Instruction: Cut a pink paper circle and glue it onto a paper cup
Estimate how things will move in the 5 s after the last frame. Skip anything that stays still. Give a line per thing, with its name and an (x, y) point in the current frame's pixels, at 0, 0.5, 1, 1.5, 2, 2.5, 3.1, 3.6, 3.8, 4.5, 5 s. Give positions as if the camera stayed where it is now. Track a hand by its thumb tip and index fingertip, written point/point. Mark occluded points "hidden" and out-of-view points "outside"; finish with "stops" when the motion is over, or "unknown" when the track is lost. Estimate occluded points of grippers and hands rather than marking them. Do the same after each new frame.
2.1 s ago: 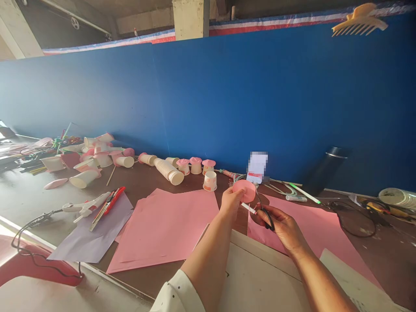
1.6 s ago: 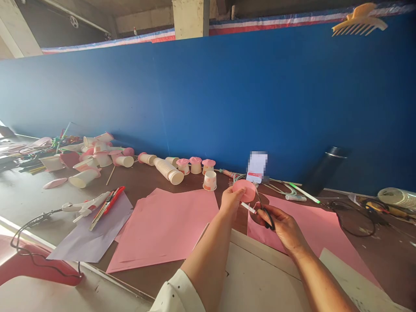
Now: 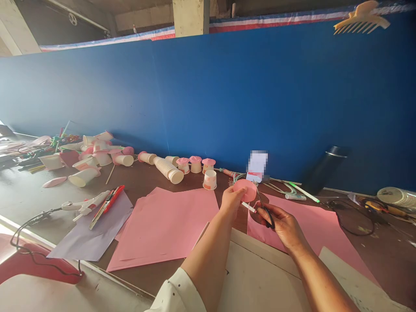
pink paper circle: (245, 191) (245, 190) (237, 183) (238, 184) (241, 185) stops
left hand: (248, 187)/(246, 188) (248, 187)/(245, 188) (236, 185)/(235, 185) (238, 186)/(237, 186) (242, 187)/(239, 187) stops

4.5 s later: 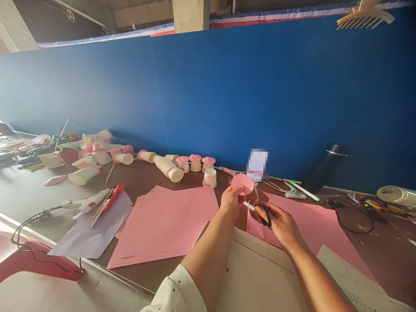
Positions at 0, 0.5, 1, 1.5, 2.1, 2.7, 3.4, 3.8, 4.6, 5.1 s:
pink paper circle: (243, 185) (243, 185) (243, 185) (243, 185) (242, 184) (241, 183) (250, 190) (261, 199) (262, 200) (262, 203)
black-handled scissors: (259, 203) (259, 203) (259, 203) (259, 203) (258, 203) (261, 202) (273, 200) (279, 199) (276, 200) (281, 199)
left hand: (243, 186)/(241, 184) (244, 186)/(241, 184) (244, 186)/(241, 184) (244, 186)/(241, 184) (242, 185)/(239, 184) (242, 183)/(239, 183) (250, 190)/(248, 189) (264, 201)/(261, 199) (263, 199)/(258, 199) (265, 201)/(262, 200)
right hand: (255, 208)/(254, 203) (255, 208)/(254, 203) (256, 207)/(254, 203) (255, 207)/(254, 203) (255, 208)/(253, 204) (257, 205)/(256, 202) (266, 201)/(264, 197) (270, 200)/(269, 197) (268, 204)/(267, 199) (271, 202)/(272, 196)

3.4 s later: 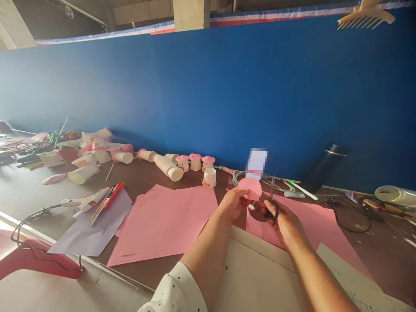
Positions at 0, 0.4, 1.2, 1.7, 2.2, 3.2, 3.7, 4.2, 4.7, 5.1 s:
pink paper circle: (250, 189) (261, 198) (261, 199) (261, 202) (261, 202) (258, 198) (259, 200) (253, 194) (247, 189) (247, 189)
black-handled scissors: (272, 199) (278, 198) (275, 200) (280, 199) (279, 199) (278, 199) (276, 199) (268, 201) (261, 203) (261, 202)
left hand: (250, 190)/(247, 188) (263, 200)/(260, 198) (262, 198)/(257, 199) (264, 200)/(261, 200) (266, 202)/(262, 200) (262, 196)/(259, 196) (262, 198)/(260, 196) unknown
right hand: (266, 201)/(263, 197) (269, 200)/(269, 196) (267, 203)/(266, 198) (270, 202)/(271, 196) (269, 202)/(270, 196) (268, 201)/(269, 197) (267, 203)/(268, 197) (261, 202)/(259, 201) (257, 204)/(252, 201) (256, 204)/(252, 202)

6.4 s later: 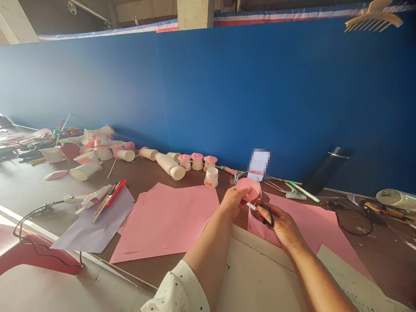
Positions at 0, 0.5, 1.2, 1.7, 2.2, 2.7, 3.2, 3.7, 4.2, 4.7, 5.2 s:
pink paper circle: (248, 189) (249, 189) (256, 198) (256, 195) (249, 190) stops
black-handled scissors: (262, 204) (262, 203) (277, 200) (274, 201) (265, 204) stops
left hand: (252, 186)/(247, 185) (252, 187)/(247, 185) (260, 196)/(260, 194) (259, 195)/(258, 193) (253, 188)/(248, 187) stops
right hand: (258, 205)/(253, 203) (258, 205)/(253, 203) (270, 201)/(268, 196) (266, 203)/(263, 200) (260, 205)/(256, 207) (259, 205)/(255, 205) stops

